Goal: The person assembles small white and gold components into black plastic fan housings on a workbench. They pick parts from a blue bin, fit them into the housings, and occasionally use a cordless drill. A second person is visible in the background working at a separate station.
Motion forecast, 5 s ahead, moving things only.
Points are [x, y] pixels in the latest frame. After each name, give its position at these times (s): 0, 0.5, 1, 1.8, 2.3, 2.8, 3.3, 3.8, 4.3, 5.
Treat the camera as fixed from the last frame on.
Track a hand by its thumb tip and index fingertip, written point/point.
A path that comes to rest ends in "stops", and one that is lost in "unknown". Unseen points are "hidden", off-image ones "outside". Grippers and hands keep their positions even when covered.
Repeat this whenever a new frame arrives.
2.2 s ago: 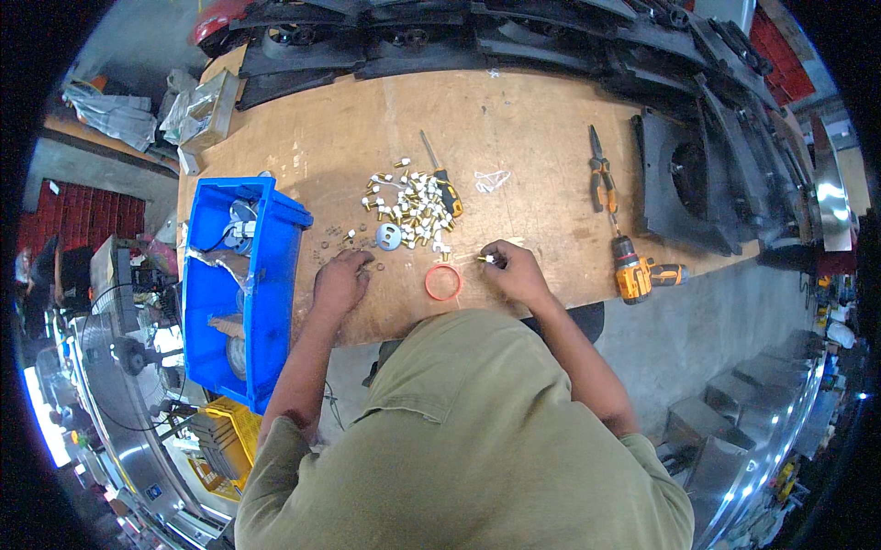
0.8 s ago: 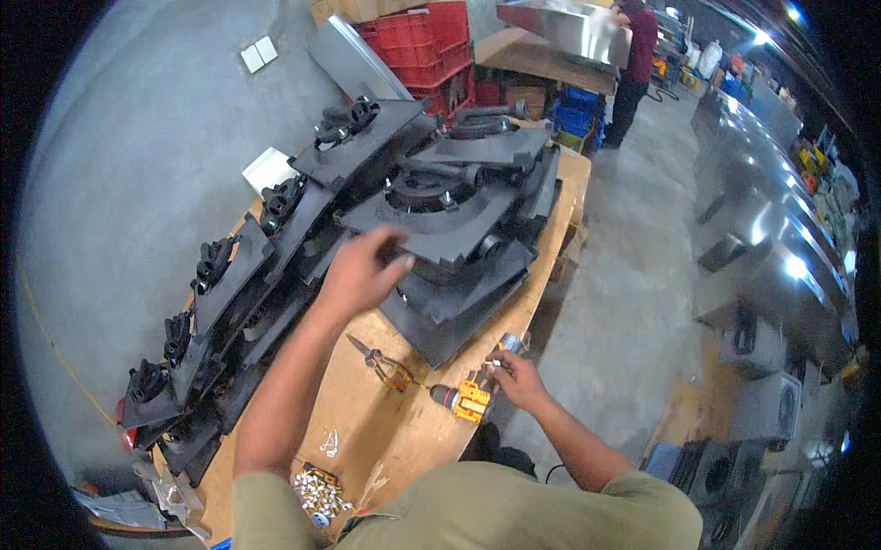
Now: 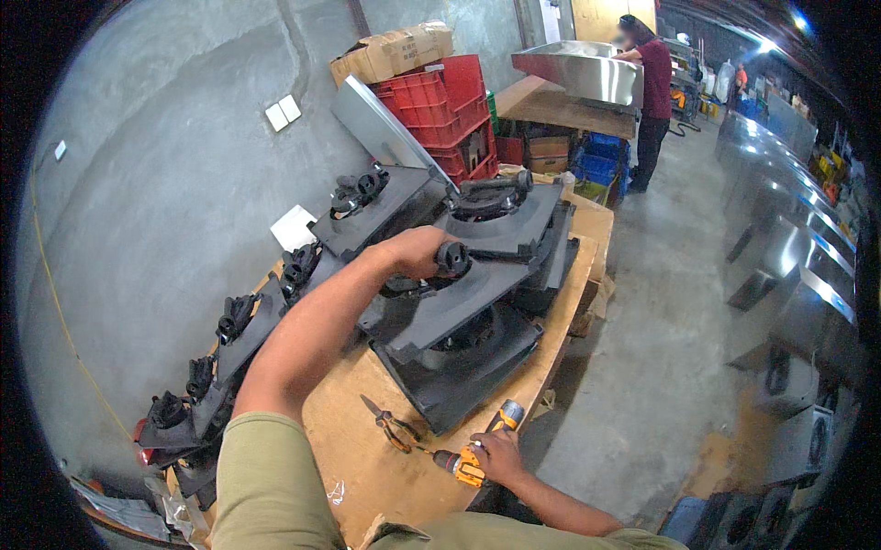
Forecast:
black square housing with ring burner: [434, 296] [424, 292] [390, 321] [325, 451] [336, 445] [336, 434] stops
white and gold valve fitting: [476, 444] [536, 386] [548, 353] [575, 350] [591, 371] [520, 421] [429, 489] [412, 526] [358, 469] [346, 463]
round silver metal disc: outside outside outside outside outside outside outside outside [327, 466] [329, 468]
left hand: [442, 277]/[453, 261] [420, 273]/[428, 256] [368, 317]/[360, 297] [296, 459]/[293, 440] [331, 455]/[332, 449] [306, 518]/[298, 513] outside outside/[313, 546] [341, 470]/[328, 448] [335, 470]/[335, 449]
right hand: [472, 449]/[473, 439] [531, 391]/[533, 383] [539, 355]/[542, 349] [572, 349]/[575, 342] [585, 370]/[590, 363] [515, 429]/[515, 418] [429, 495]/[424, 486] [412, 532]/[409, 522] [351, 474]/[357, 465] [340, 468]/[345, 460]

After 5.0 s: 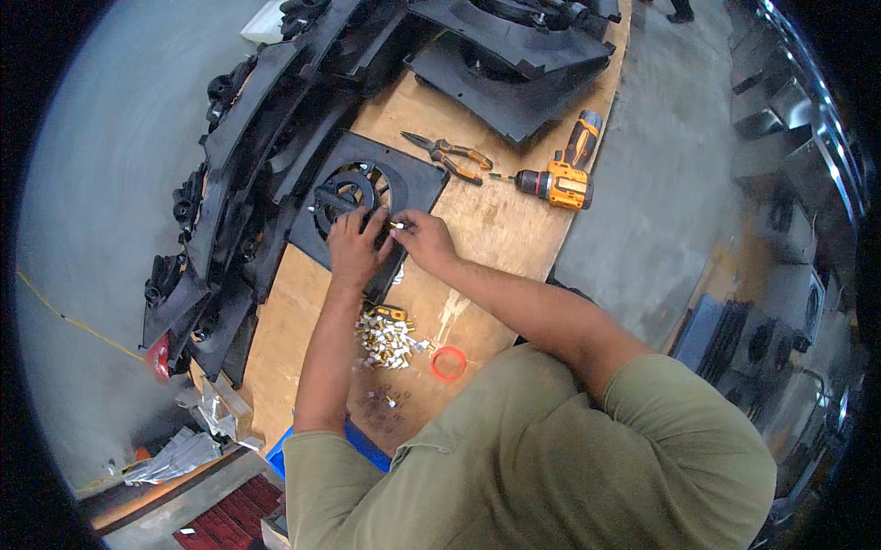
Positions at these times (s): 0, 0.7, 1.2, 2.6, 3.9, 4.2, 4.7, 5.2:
white and gold valve fitting: [398, 225] [404, 218] [410, 212] [408, 210] [408, 212] [410, 211] [434, 173] hidden
round silver metal disc: [384, 230] [391, 218] [401, 211] [399, 208] [400, 213] [401, 209] [408, 207] [417, 205]
left hand: [385, 240]/[384, 205] [397, 227]/[393, 197] [405, 220]/[398, 191] [405, 218]/[395, 191] [407, 223]/[395, 197] [410, 220]/[399, 193] [414, 196]/[411, 176] [414, 222]/[393, 197]
right hand: [392, 233]/[395, 222] [401, 224]/[407, 212] [411, 220]/[411, 207] [414, 217]/[409, 203] [407, 217]/[416, 220] [407, 204]/[414, 218] [429, 179]/[436, 174] [418, 188]/[427, 178]

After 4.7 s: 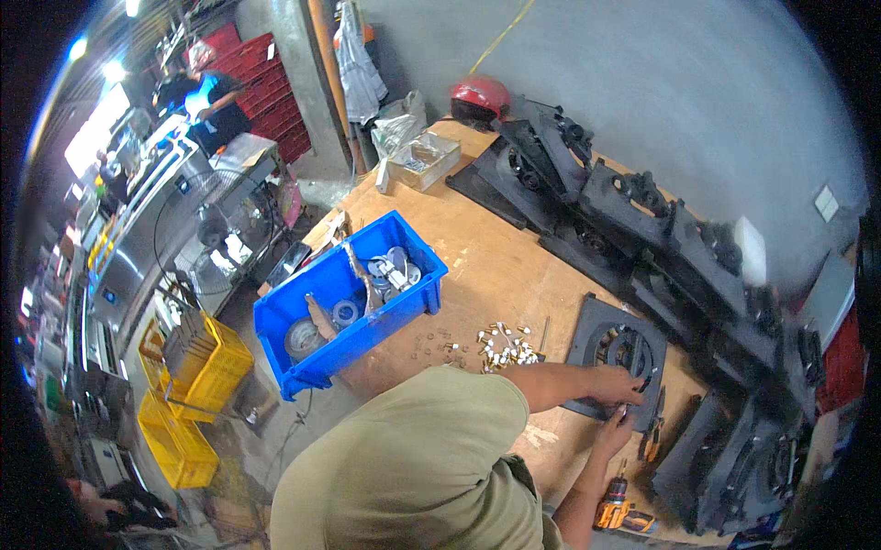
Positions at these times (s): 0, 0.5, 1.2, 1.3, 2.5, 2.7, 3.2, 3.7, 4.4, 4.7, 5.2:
black pedestal fan: [213, 230] [213, 230] [213, 230] [213, 230] [213, 230] [212, 233] [196, 240] [174, 275] [154, 363] [160, 398] [161, 443]
left hand: [619, 403]/[634, 400] [605, 405]/[628, 392] [368, 448]/[367, 425] [333, 431]/[330, 412] [190, 168]/[200, 181] [201, 171]/[210, 187] [185, 189]/[190, 203] [140, 218]/[149, 235] [108, 306]/[117, 324] [101, 347]/[113, 357] [97, 412]/[111, 429]
right hand: [622, 408]/[621, 410] [621, 402]/[624, 407] [634, 403]/[618, 403] [606, 406]/[594, 407] [503, 466]/[501, 463] [477, 488]/[477, 484] [424, 478]/[427, 479] [454, 453]/[456, 452] [478, 469]/[479, 469] [449, 466]/[451, 466] [445, 454]/[446, 457]

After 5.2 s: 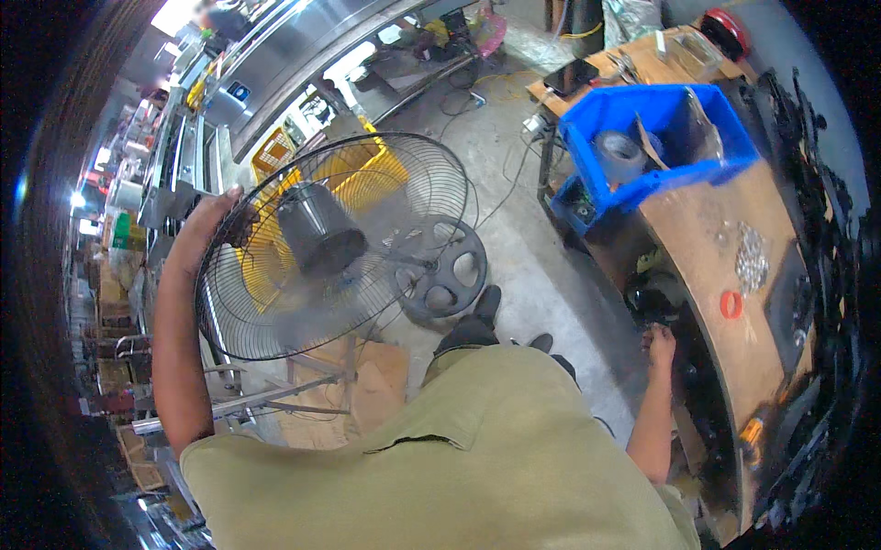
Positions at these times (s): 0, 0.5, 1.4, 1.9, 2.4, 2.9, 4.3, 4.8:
black pedestal fan: [330, 245] [333, 254] [312, 251] [319, 249] [341, 264] [341, 264] hidden hidden
left hand: [232, 184]/[247, 217] [253, 196]/[262, 224] [234, 205]/[247, 220] [226, 157]/[238, 155] [524, 338]/[535, 322] [616, 319]/[610, 306] [799, 335]/[804, 319] [785, 334]/[782, 330]
right hand: [652, 326]/[649, 329] [665, 355]/[661, 357] [642, 374]/[640, 375] [639, 400]/[636, 400] [601, 423]/[600, 422] [696, 390]/[696, 387] [783, 338]/[771, 338] [780, 339]/[771, 334]

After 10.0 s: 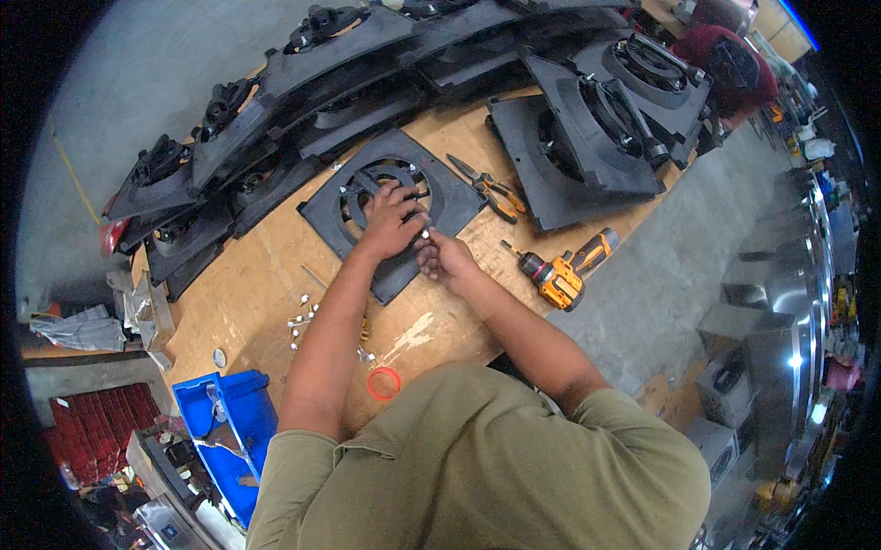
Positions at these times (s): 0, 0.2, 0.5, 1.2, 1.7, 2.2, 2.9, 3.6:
black square housing with ring burner: [390, 208] [390, 208] [390, 208] [390, 208] [390, 208] [387, 207] [416, 237] [704, 312]
round silver metal disc: hidden hidden hidden hidden [421, 229] [459, 237] [555, 260] hidden
left hand: [421, 221]/[421, 214] [423, 222]/[419, 213] [421, 222]/[421, 215] [423, 219]/[418, 214] [419, 215]/[420, 212] [380, 275]/[378, 265] [353, 385]/[351, 376] [598, 253]/[600, 220]
right hand: [428, 231]/[417, 248] [429, 225]/[428, 235] [428, 231]/[428, 239] [425, 232]/[426, 241] [420, 233]/[422, 241] [417, 212]/[429, 199] [487, 229]/[465, 178] [705, 338]/[712, 320]

